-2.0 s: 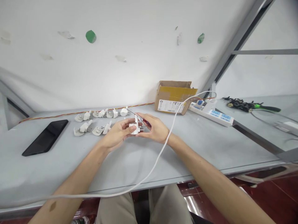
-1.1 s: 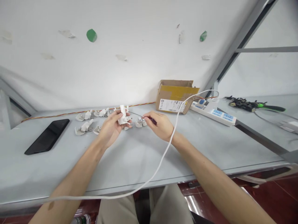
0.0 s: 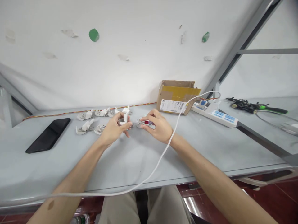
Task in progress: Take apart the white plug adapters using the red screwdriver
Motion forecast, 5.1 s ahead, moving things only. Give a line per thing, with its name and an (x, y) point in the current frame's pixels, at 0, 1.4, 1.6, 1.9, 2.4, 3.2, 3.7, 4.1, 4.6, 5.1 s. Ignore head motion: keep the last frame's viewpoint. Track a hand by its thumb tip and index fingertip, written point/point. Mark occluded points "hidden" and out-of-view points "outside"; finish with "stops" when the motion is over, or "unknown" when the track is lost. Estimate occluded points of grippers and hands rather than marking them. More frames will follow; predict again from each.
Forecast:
red screwdriver: (143, 123) (144, 122) (142, 122) (143, 123) (149, 120) (150, 122) (149, 121) (142, 118) (143, 122) (142, 122)
white plug adapter: (125, 118) (125, 120) (124, 119) (124, 119) (134, 122) (139, 124) (139, 124) (127, 118) (125, 118) (124, 117)
left hand: (133, 122)/(130, 120) (133, 122)/(129, 120) (132, 121)/(129, 119) (132, 120)/(129, 118) (139, 128)/(140, 121) (141, 129)/(143, 122) (141, 130)/(142, 121) (128, 117)/(130, 114) (126, 116)/(129, 111) (126, 116)/(127, 112)
right hand: (142, 125)/(140, 121) (143, 123)/(147, 122) (143, 123)/(144, 122) (142, 125)/(143, 123) (142, 119)/(143, 119) (141, 123)/(141, 121) (141, 122)/(141, 122) (143, 120)/(143, 126) (142, 123)/(140, 125) (142, 123)/(140, 122)

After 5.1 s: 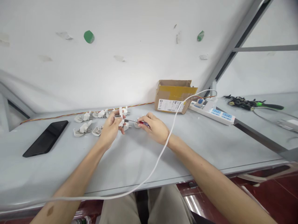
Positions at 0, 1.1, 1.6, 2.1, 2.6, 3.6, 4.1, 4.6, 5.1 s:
red screwdriver: (139, 122) (139, 121) (138, 122) (139, 121) (145, 115) (145, 116) (140, 122) (140, 124) (138, 124)
white plug adapter: (122, 118) (121, 118) (121, 118) (122, 118) (135, 123) (138, 125) (120, 118) stops
left hand: (123, 117)/(124, 112) (121, 117)/(124, 113) (122, 117)/(124, 113) (123, 116)/(125, 112) (136, 126)/(136, 116) (137, 130)/(139, 119) (119, 116)/(121, 112) (123, 118)/(124, 114) (126, 118)/(124, 114)

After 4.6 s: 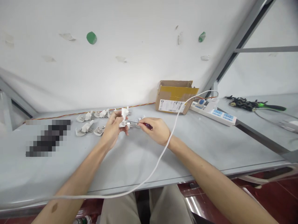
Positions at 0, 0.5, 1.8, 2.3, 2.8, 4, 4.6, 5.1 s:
red screwdriver: (141, 124) (139, 124) (140, 122) (140, 121) (139, 121) (144, 121) (147, 114) (150, 113)
left hand: (125, 118)/(125, 114) (128, 118)/(125, 114) (128, 117)/(125, 112) (128, 117)/(125, 111) (129, 119)/(126, 111) (135, 125)/(128, 116) (135, 124)/(131, 117) (129, 117)/(127, 114)
right hand: (140, 124)/(138, 125) (141, 123)/(140, 125) (140, 123)/(140, 123) (141, 122)/(141, 123) (142, 122)/(141, 122) (146, 121)/(145, 120) (148, 117)/(148, 117) (152, 115)/(151, 116)

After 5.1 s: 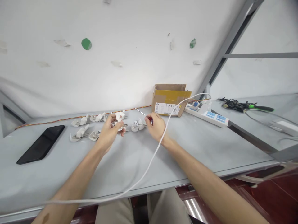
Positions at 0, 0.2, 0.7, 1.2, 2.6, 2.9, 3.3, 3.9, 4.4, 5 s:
red screwdriver: (146, 116) (151, 114) (153, 113) (152, 113) (150, 121) (154, 118) (152, 118) (150, 121) (147, 125) (146, 126)
white plug adapter: (119, 121) (125, 112) (138, 110) (138, 111) (135, 113) stops
left hand: (125, 121)/(123, 118) (130, 111)/(127, 109) (139, 112)/(138, 112) (139, 110)/(136, 112) (75, 119)/(77, 117) (85, 120)/(88, 118) (90, 120)/(92, 118) (82, 123)/(73, 126) (87, 127)/(80, 128) (87, 126)/(81, 128)
right hand: (148, 118)/(147, 119) (152, 117)/(151, 118) (154, 116)/(153, 116) (153, 116)/(152, 117) (152, 111)/(153, 110) (154, 110)/(157, 105) (151, 114)/(150, 107) (150, 114)/(151, 108) (147, 116)/(149, 113) (147, 116)/(148, 114)

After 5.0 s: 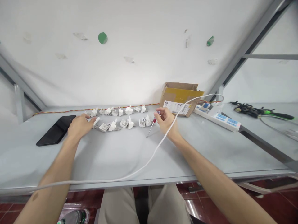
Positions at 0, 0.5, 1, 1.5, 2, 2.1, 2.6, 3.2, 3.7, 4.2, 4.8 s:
red screwdriver: (154, 123) (163, 109) (155, 118) (150, 121) (144, 126) (144, 128) (147, 116) (148, 116) stops
white plug adapter: (148, 121) (148, 121) (148, 121) (148, 120) (135, 121) (133, 122) (131, 124) (132, 125) (132, 127) stops
left hand: (97, 118)/(90, 120) (102, 114)/(99, 114) (116, 118)/(116, 117) (121, 121)/(123, 120) (134, 122)/(137, 118) (133, 122)/(135, 119) (132, 124)/(133, 121) (132, 126)/(134, 121) (135, 127)/(136, 124) stops
right hand: (156, 113)/(156, 111) (162, 110)/(158, 107) (150, 119)/(151, 114) (147, 123)/(150, 115) (132, 131)/(136, 118) (130, 134)/(135, 119) (142, 118)/(143, 116) (143, 118)/(145, 115) (143, 120)/(147, 117) stops

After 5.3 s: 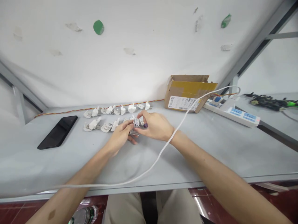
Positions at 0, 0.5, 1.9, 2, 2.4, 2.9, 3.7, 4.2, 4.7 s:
red screwdriver: (145, 125) (144, 127) (150, 114) (150, 115) (146, 120) (148, 121) (151, 118) (152, 118) (152, 122)
white plug adapter: (136, 126) (135, 127) (129, 121) stops
left hand: (135, 124)/(138, 122) (135, 125)/(137, 123) (130, 121)/(130, 116) (130, 121)/(129, 115) (130, 121)/(130, 115) (131, 121)/(131, 116) (130, 121)/(129, 118) stops
right hand: (137, 128)/(139, 117) (136, 127)/(139, 117) (147, 116)/(148, 114) (148, 116)/(148, 116) (141, 128)/(145, 122) (144, 122)/(145, 120) (148, 118)/(148, 120) (151, 119)/(150, 118) (145, 124)/(148, 118)

